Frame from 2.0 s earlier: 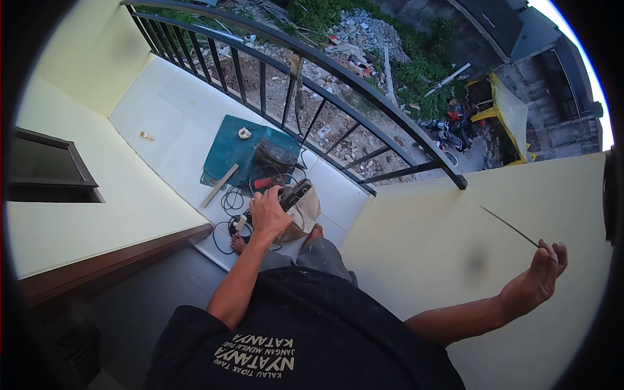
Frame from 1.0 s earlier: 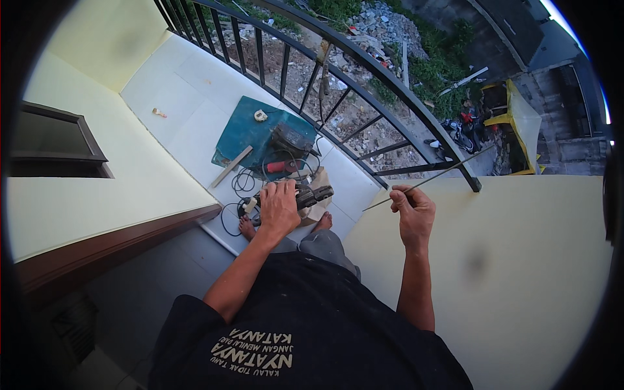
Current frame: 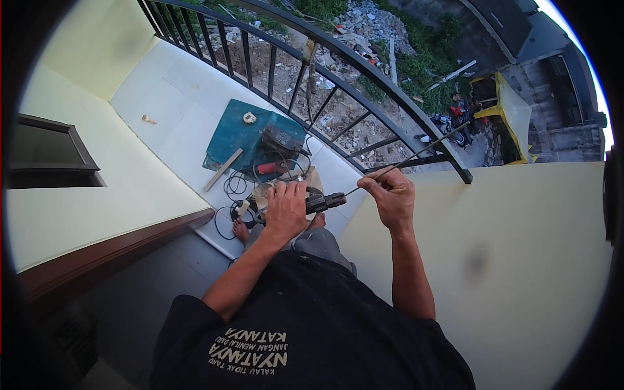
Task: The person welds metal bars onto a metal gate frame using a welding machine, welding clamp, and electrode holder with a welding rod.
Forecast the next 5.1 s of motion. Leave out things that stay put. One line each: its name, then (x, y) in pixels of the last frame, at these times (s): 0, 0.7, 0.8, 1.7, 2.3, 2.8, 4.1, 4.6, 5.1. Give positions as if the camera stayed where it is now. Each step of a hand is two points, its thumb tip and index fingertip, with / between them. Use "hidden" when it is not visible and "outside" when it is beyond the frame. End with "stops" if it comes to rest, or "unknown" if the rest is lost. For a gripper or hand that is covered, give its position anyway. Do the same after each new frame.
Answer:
black electrode holder: (312, 205) (315, 209) (315, 211) (317, 208) (343, 196) (362, 201) (345, 214) (339, 207) (329, 208)
thin welding rod: (409, 157) (406, 159) (409, 161) (390, 153) (332, 120) (334, 123) (307, 109) (314, 95) (295, 105)
left hand: (315, 213)/(302, 184) (310, 213)/(308, 192) (311, 214)/(308, 192) (323, 217)/(309, 189) (352, 210)/(331, 188) (258, 227)/(253, 226) (301, 154)/(299, 139) (320, 211)/(318, 215) (299, 169)/(297, 166)
right hand: (361, 181)/(363, 179) (361, 192)/(368, 183) (362, 192)/(369, 183) (397, 212)/(397, 208) (318, 226)/(315, 215) (345, 227)/(348, 227) (356, 242)/(344, 244) (338, 229)/(324, 227) (326, 234)/(310, 212)

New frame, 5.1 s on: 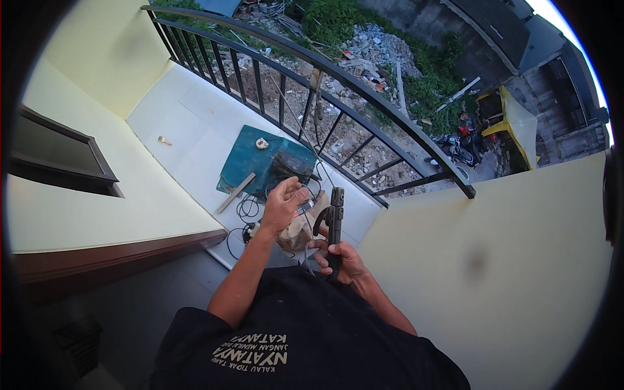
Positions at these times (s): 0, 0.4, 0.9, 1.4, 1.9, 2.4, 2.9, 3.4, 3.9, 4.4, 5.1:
black electrode holder: (334, 224) (332, 226) (332, 228) (332, 228) (333, 227) (330, 227) (328, 226) (336, 218) (326, 219) (333, 219) (538, 202)
thin welding rod: (301, 130) (297, 135) (317, 130) (316, 130) (311, 128) (308, 129) (280, 136) (296, 125) (266, 144) (271, 145) (527, 121)
left hand: (306, 188)/(305, 185) (309, 151)/(306, 148) (326, 158)/(321, 157) (324, 157)/(320, 157) (322, 156)/(317, 156) (319, 160)/(314, 160) (308, 158)/(306, 155) (296, 179)/(294, 174) (276, 150)/(276, 147) (280, 150)/(284, 151) (328, 168)/(326, 166)
right hand: (332, 249)/(317, 229) (331, 246)/(312, 231) (330, 251)/(307, 232) (329, 252)/(307, 234) (328, 252)/(306, 235) (331, 249)/(304, 235) (335, 239)/(311, 238) (346, 226)/(328, 237) (336, 232)/(322, 226) (345, 232)/(325, 230) (520, 215)/(529, 207)

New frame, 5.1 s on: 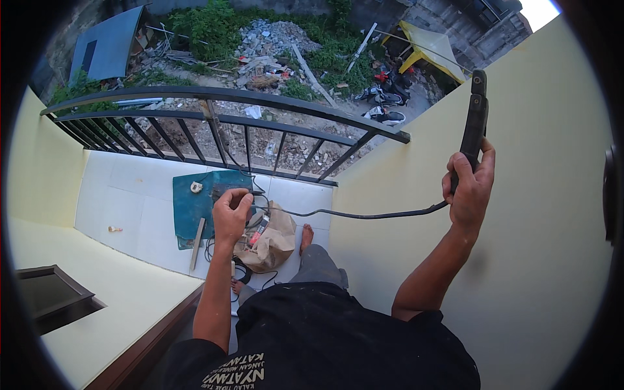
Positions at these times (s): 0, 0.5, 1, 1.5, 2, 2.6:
black electrode holder: (474, 127) (449, 64) (445, 61) (453, 83) (453, 75) (445, 84)
thin welding rod: (424, 48) (408, 26) (401, 37) (406, 76) (408, 89) (399, 86)
left hand: (247, 195)/(246, 193) (303, 96)/(295, 98) (298, 100)/(290, 109) (297, 104)/(291, 113) (299, 109)/(294, 117) (300, 110)/(296, 117)
right hand: (458, 150)/(466, 134) (447, 80)/(452, 71) (446, 77)/(454, 67) (457, 88)/(467, 85) (456, 65)/(468, 71) (448, 79)/(462, 87)

